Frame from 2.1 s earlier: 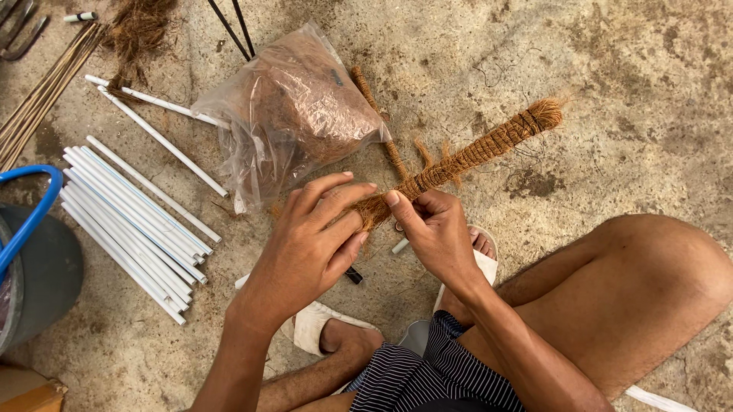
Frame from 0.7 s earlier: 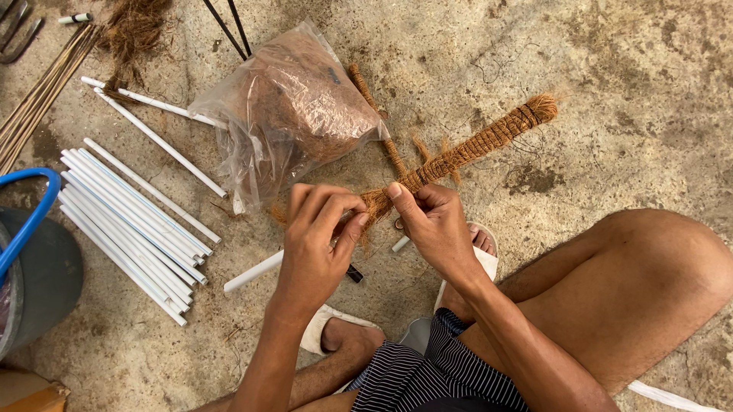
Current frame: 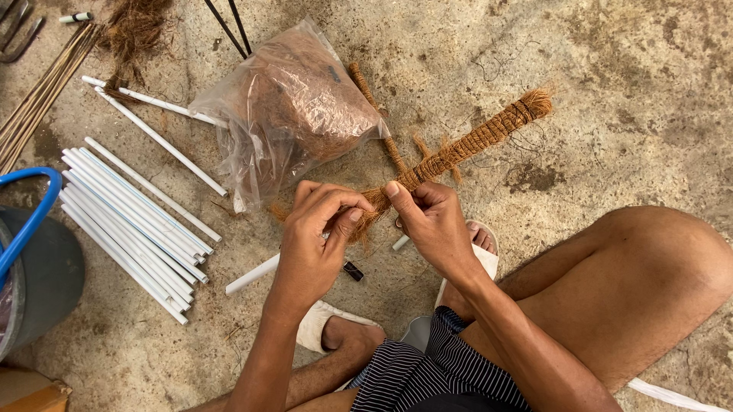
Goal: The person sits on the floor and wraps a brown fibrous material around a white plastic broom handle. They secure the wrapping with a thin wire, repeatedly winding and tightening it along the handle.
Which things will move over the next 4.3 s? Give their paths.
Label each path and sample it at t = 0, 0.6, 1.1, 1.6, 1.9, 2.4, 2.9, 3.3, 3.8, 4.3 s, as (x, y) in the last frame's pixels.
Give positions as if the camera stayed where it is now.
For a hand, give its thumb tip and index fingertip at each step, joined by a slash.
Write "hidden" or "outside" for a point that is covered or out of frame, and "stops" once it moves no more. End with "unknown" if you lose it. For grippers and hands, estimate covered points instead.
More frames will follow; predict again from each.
left hand: (364, 214)/(370, 208) (367, 205)/(359, 190) (379, 211)/(371, 198) (381, 208)/(368, 174) (379, 208)/(368, 185) (378, 212)/(365, 203) (382, 217)/(367, 202) (374, 206)/(366, 200) (374, 207)/(367, 192) (378, 212)/(366, 193)
right hand: (394, 188)/(404, 226) (395, 186)/(405, 223) (400, 183)/(408, 220) (401, 183)/(408, 220) (396, 186)/(404, 222) (397, 187)/(402, 222) (385, 190)/(393, 217) (379, 204)/(396, 221) (383, 193)/(393, 217) (382, 191)/(398, 216)

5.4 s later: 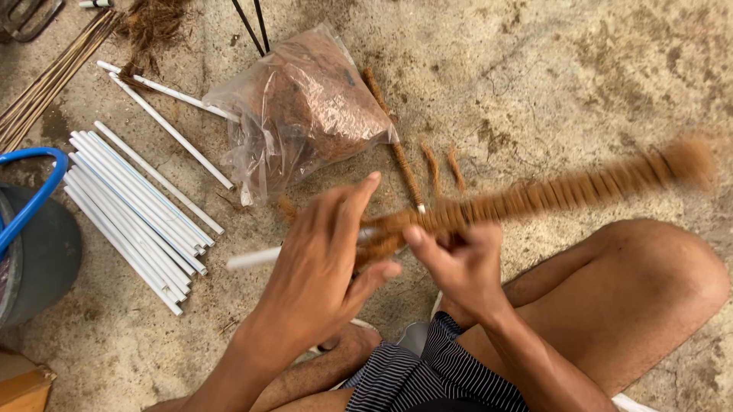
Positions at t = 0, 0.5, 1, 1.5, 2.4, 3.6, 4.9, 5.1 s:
white plastic handle wrapped in brown fiber: (395, 227) (371, 349) (355, 358) (374, 334) (360, 220) (294, 227) (255, 298) (260, 308)
thin black wire: hidden (420, 361) (406, 376) (444, 350) hidden (320, 246) (288, 254) (285, 279)
left hand: (401, 264)/(375, 184) (382, 342)/(390, 307) (372, 350)/(369, 312) (381, 357)/(382, 287) (354, 234)/(339, 218) (297, 257)/(273, 256) (221, 355)/(222, 333) (254, 335)/(239, 333)
right hand: (414, 229)/(417, 242) (377, 380)/(402, 366) (357, 404)/(390, 380) (380, 365)/(402, 352) (361, 216)/(368, 242) (350, 231)/(327, 238) (309, 255)/(287, 255) (291, 269)/(280, 268)

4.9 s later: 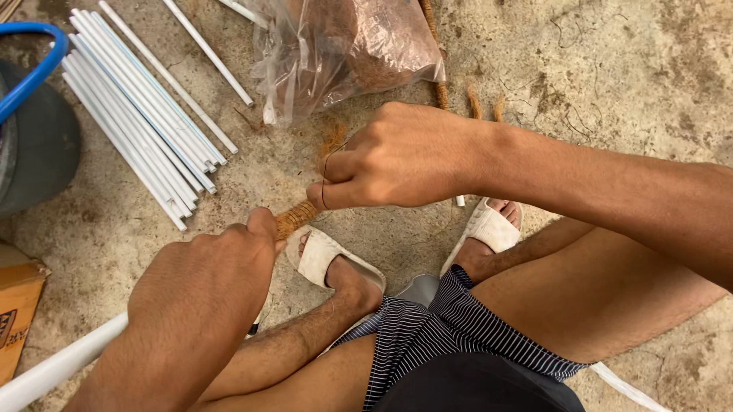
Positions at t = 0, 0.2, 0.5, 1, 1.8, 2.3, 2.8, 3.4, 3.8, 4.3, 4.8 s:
white plastic handle wrapped in brown fiber: (278, 227) (285, 238) (305, 271) (258, 231) (250, 213) (283, 260) (315, 261) (277, 226) (270, 191) (307, 220) (312, 223)
thin black wire: (324, 183) (323, 209) (332, 224) (325, 204) (298, 194) (278, 215) (304, 191) (297, 209) (337, 254) (297, 178) (302, 158)
left hand: (239, 282)/(241, 260) (279, 266)/(260, 262) (308, 290)/(289, 263) (261, 260)/(229, 267) (250, 244)/(220, 249) (285, 282)/(258, 262) (320, 282)/(288, 276) (291, 240)/(279, 228) (280, 209)/(274, 224) (316, 238)/(297, 217) (312, 255)/(293, 237)
right hand: (347, 187)/(322, 184) (331, 199)/(319, 197) (328, 231)/(308, 226) (346, 203)/(323, 215) (308, 203)/(331, 208) (307, 227)/(299, 225) (316, 210)/(292, 214) (324, 215)/(293, 229) (345, 260)/(317, 256) (315, 184)/(286, 185) (328, 158)/(299, 171)

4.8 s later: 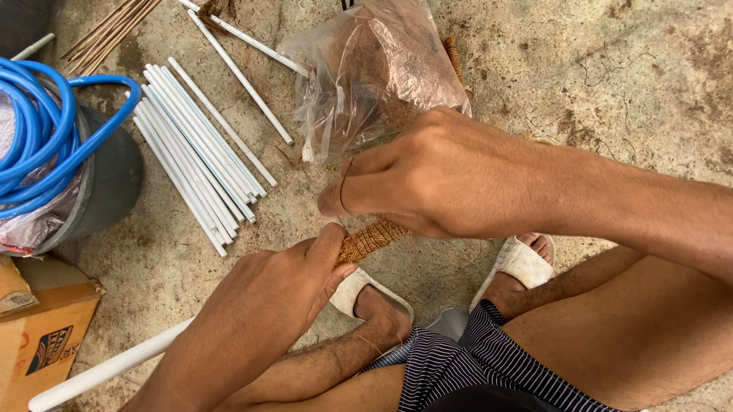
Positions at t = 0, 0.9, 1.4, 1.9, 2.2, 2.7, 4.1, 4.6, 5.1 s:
white plastic handle wrapped in brown fiber: (346, 250) (354, 260) (337, 228) (337, 281) (293, 175) (271, 132) (363, 207) (374, 231) (386, 240)
thin black wire: (342, 192) (344, 198) (344, 145) (386, 142) (370, 131) (334, 103) (348, 165) (352, 169) (366, 197)
left hand: (345, 278)/(328, 261) (345, 279)/(348, 222) (287, 257)/(321, 229) (329, 301)/(329, 288) (285, 194)/(291, 190) (269, 145)/(275, 142) (361, 233)/(359, 191) (370, 254)/(350, 240) (355, 258)/(371, 220)
right hand: (364, 193)/(339, 203) (357, 222)/(354, 230) (332, 173)/(318, 173) (387, 145)/(381, 152) (365, 151)/(347, 166) (432, 106)/(387, 102) (388, 185)/(405, 175) (385, 194)/(407, 187) (390, 227)/(412, 223)

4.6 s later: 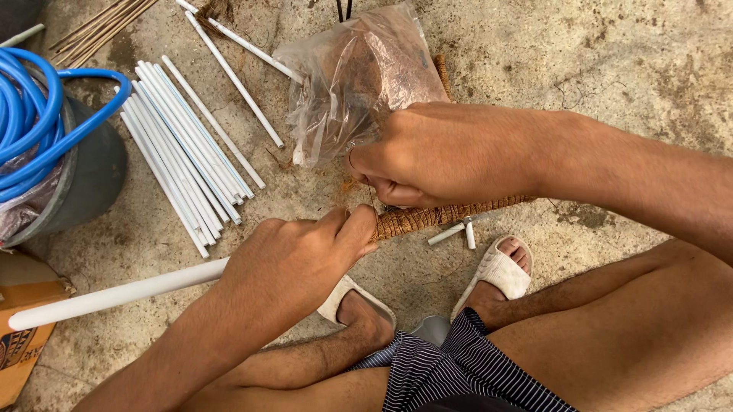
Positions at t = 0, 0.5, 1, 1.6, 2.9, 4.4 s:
white plastic handle wrapped in brown fiber: (369, 228) (380, 237) (373, 242) (369, 262) (285, 220) (301, 219)
thin black wire: (352, 166) (362, 195) (351, 193) (341, 197) (427, 163) hidden
left hand: (364, 250)/(345, 236) (349, 253)/(366, 218) (357, 262)/(367, 232) (350, 276)/(382, 259) (283, 237)/(274, 234) (300, 234)/(300, 236)
right hand: (382, 191)/(403, 185) (384, 224)/(405, 222) (374, 201)/(395, 204) (349, 211)/(342, 213) (427, 164)/(439, 178) (393, 145)/(378, 144)

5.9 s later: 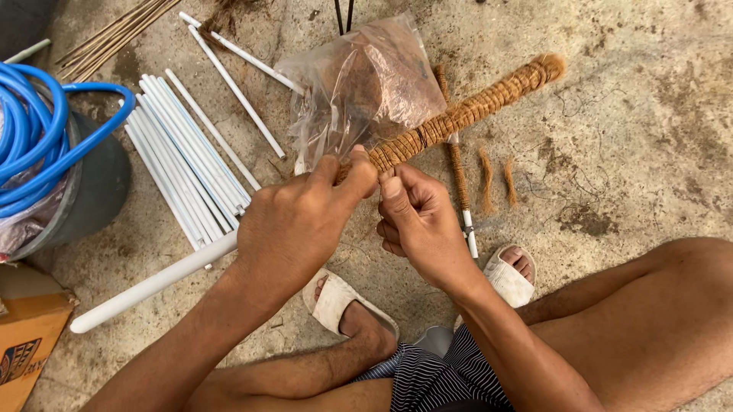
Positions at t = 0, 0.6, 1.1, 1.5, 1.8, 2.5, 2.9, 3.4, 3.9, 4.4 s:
white plastic handle wrapped in brown fiber: (353, 171) (369, 179) (318, 157) (339, 174) (339, 181) (343, 190) (346, 198) (341, 217) (341, 236) (342, 220)
thin black wire: (384, 177) (376, 184) (370, 190) (371, 210) (367, 195) (370, 164) (356, 159) (340, 187) (338, 186) (337, 197)
left hand: (349, 173)/(357, 160) (347, 188)/(363, 157) (342, 172)/(320, 162) (343, 187)/(326, 175) (320, 192)/(324, 178) (331, 200)/(323, 193) (336, 216)/(323, 198) (345, 234)/(333, 229) (341, 230)/(346, 242) (333, 233)/(332, 246)
right hand: (393, 181)/(386, 208) (394, 176)/(391, 219) (382, 201)/(367, 215) (388, 230)/(377, 245) (382, 209)/(375, 228) (380, 182)/(377, 196) (370, 177)/(388, 198) (361, 196)/(344, 218) (352, 196)/(337, 219) (361, 210)/(347, 233)

